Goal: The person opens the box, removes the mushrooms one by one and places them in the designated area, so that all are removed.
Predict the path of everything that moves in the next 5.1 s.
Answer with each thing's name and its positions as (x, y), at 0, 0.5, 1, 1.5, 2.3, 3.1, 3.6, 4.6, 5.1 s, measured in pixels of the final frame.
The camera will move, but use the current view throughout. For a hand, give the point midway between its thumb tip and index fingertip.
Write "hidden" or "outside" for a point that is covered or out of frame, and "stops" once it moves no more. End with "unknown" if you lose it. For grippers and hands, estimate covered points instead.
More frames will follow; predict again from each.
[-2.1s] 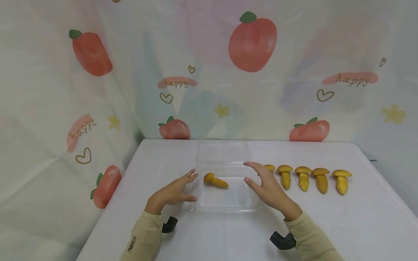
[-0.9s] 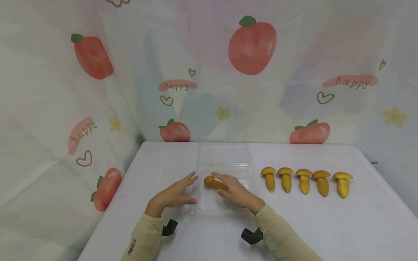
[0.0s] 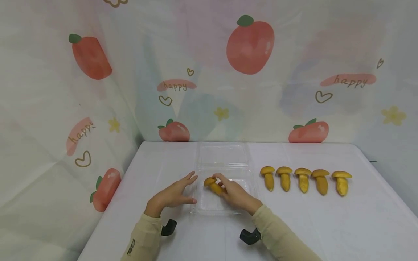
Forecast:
yellow-brown mushroom: (214, 186) (219, 182) (224, 178) (233, 178) (252, 177) (269, 173) (289, 165) (326, 163) (333, 164)
right hand: (224, 184) (229, 181) (234, 178) (239, 179) (256, 178) (271, 172) (291, 165) (328, 160) (336, 162)

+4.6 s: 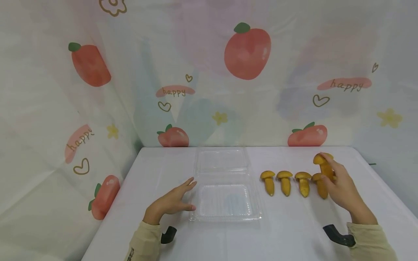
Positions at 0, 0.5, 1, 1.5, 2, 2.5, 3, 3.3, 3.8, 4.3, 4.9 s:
yellow-brown mushroom: (325, 166) (333, 167) (346, 172) (351, 173) (361, 177) (367, 179) (365, 185) (364, 186) stops
right hand: (327, 163) (335, 164) (349, 169) (356, 169) (365, 173) (373, 177) (373, 181) (372, 183) stops

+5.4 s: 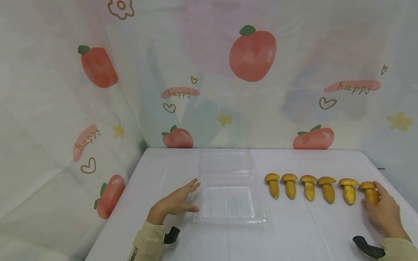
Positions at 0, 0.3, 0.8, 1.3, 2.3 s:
right hand: (379, 190) (378, 188) (380, 186) (387, 184) (358, 172)

